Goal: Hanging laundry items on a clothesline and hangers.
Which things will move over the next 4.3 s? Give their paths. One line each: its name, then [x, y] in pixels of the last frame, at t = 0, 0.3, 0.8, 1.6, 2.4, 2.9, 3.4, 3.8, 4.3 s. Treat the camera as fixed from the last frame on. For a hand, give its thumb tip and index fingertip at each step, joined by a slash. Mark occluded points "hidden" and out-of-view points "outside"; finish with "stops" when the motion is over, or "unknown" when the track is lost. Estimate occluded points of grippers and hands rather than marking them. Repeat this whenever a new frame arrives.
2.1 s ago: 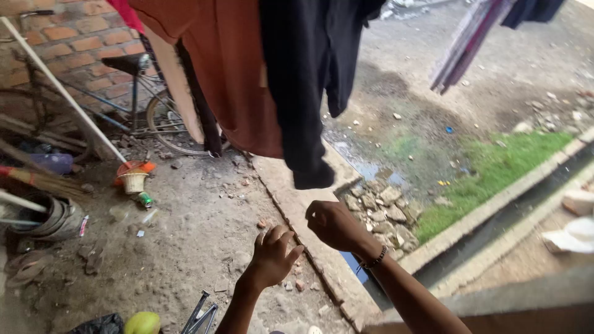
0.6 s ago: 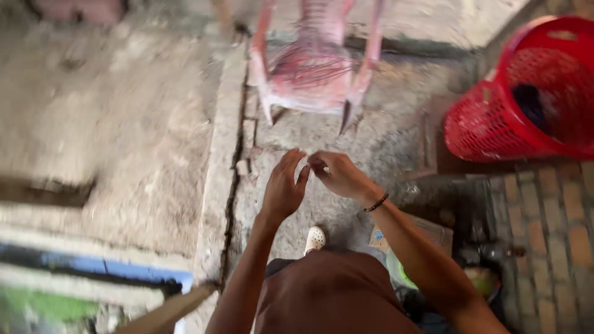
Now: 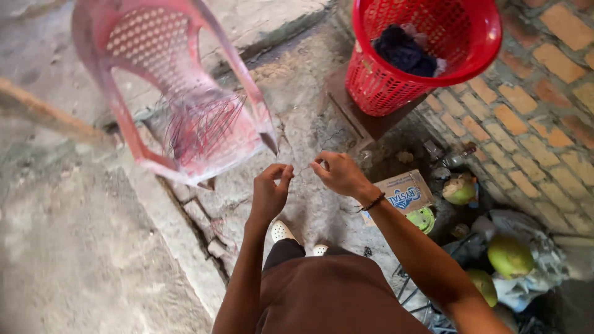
blue denim shorts: [408, 53] [408, 53] [408, 53] [449, 146] [464, 165] [430, 100] [338, 169] [272, 192] [223, 277]
left hand: [290, 164]/[290, 167] [374, 158]/[368, 160] [428, 132]/[426, 130] [438, 124]/[432, 120] [457, 120]/[482, 107] [445, 49]/[441, 46] [259, 205]/[253, 196] [187, 240]/[194, 231] [209, 281]/[194, 283]
right hand: [312, 163]/[317, 163] [407, 171]/[413, 177] [453, 165]/[454, 169] [425, 140]/[434, 134] [567, 164]/[557, 141] [522, 78]/[537, 76] [321, 123]/[319, 105] [252, 200]/[247, 189] [230, 269]/[220, 271]

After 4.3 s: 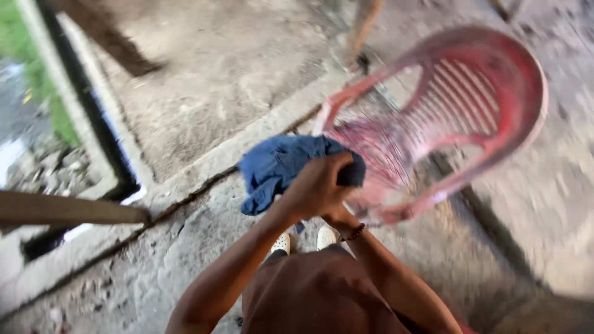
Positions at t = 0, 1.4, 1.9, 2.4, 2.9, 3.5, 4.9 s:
blue denim shorts: [290, 165] [161, 231] [159, 240] [172, 247] [188, 246] [61, 258] [208, 182]
left hand: [354, 185]/[350, 168] [200, 221]/[208, 219] [98, 224]/[123, 228] [176, 232]/[173, 231] [169, 228]/[179, 228] [135, 233]/[142, 234] [222, 206]/[220, 195]
right hand: [327, 186]/[323, 175] [236, 198]/[231, 187] [199, 168]/[193, 178] [159, 229]/[154, 231] [200, 226]/[199, 229] [158, 216]/[148, 173] [251, 176]/[241, 174]

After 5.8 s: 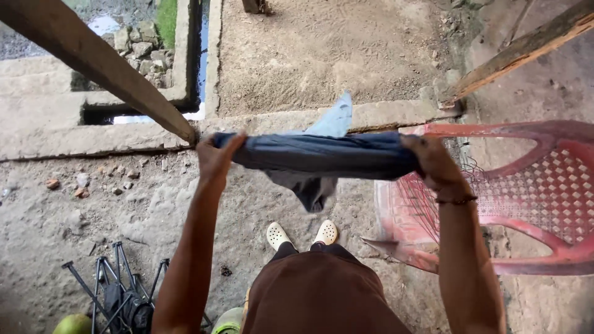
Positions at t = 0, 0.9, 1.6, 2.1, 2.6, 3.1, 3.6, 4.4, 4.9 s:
blue denim shorts: [316, 160] [320, 152] [317, 162] [398, 156] [417, 226] [430, 228] [422, 228] [415, 223] [398, 207]
wire hanger: hidden hidden hidden hidden hidden hidden [471, 221] [461, 231] [451, 210]
left hand: [242, 133]/[239, 138] [307, 129]/[289, 99] [331, 126]/[336, 122] [372, 154]/[365, 158] [425, 204]/[419, 211] [437, 206]/[432, 214] [425, 210]/[422, 218] [416, 204]/[412, 211] [396, 195]/[388, 198]
right hand: [403, 143]/[395, 145] [329, 128]/[329, 120] [338, 164]/[355, 147] [400, 160]/[392, 163] [461, 220]/[464, 221] [475, 217]/[481, 222] [486, 212]/[484, 219] [485, 227]/[485, 233] [461, 220]/[457, 221]

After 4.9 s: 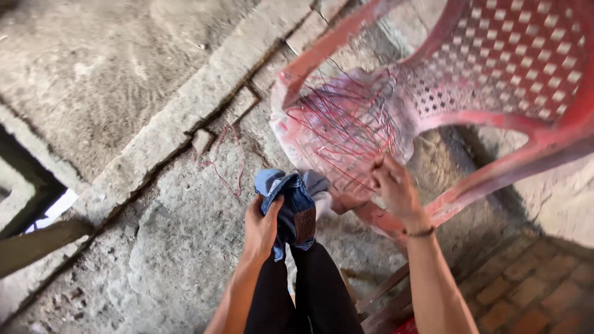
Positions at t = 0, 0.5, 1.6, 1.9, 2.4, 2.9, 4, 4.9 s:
blue denim shorts: [294, 206] outside outside outside outside outside outside outside
wire hanger: [357, 162] [55, 308] outside outside outside outside outside outside
left hand: [280, 198]/[278, 200] outside outside outside outside outside outside outside
right hand: [375, 169]/[371, 173] outside outside outside outside outside outside outside

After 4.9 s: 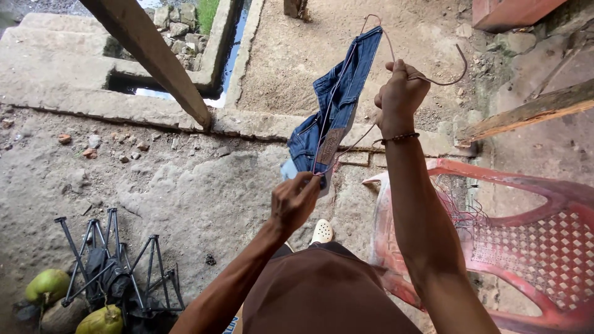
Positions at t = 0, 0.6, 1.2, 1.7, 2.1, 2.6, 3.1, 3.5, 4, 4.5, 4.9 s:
blue denim shorts: [332, 111] [331, 166] [329, 187] [329, 188] [330, 194] [330, 178] [316, 194] [305, 190] [309, 198] [311, 183] [314, 190]
wire hanger: [367, 100] [350, 144] [363, 163] [358, 168] [361, 172] [365, 173] [337, 174] [327, 183] [336, 176] [344, 172] [340, 173]
left hand: [319, 184]/[318, 180] [302, 177]/[297, 167] [265, 178]/[265, 172] [271, 187]/[274, 181] [273, 198]/[284, 189] [275, 202]/[288, 195] [263, 209]/[265, 200] [254, 207]/[262, 200] [256, 204]/[259, 198] [274, 213]/[275, 209] [276, 217]/[278, 218]
right hand: [400, 59]/[386, 67] [377, 106]/[365, 102] [395, 165]/[378, 162] [385, 170]/[373, 171] [382, 164]/[365, 162] [385, 177]/[371, 180] [351, 178]/[347, 181] [338, 182]/[330, 185] [349, 175]/[339, 175] [355, 164]/[351, 160] [350, 168]/[342, 166]

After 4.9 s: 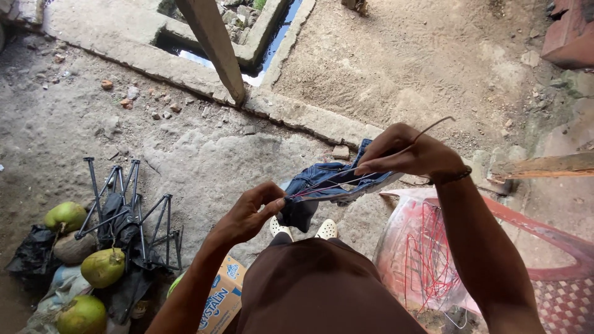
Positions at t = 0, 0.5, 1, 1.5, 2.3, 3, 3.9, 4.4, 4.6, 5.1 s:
blue denim shorts: [327, 186] [320, 190] [304, 177] [292, 172] [205, 213] [5, 169] hidden hidden hidden outside
wire hanger: [357, 174] [343, 181] [332, 159] [306, 154] [190, 163] outside hidden hidden hidden hidden
left hand: [284, 204]/[285, 205] [276, 204]/[277, 208] [261, 184]/[261, 184] [240, 174]/[227, 163] [147, 206]/[155, 211] outside unknown
right hand: [369, 172]/[361, 168] [351, 182]/[345, 175] [338, 162]/[333, 158] [307, 154]/[304, 152] [230, 140]/[223, 114] outside unknown

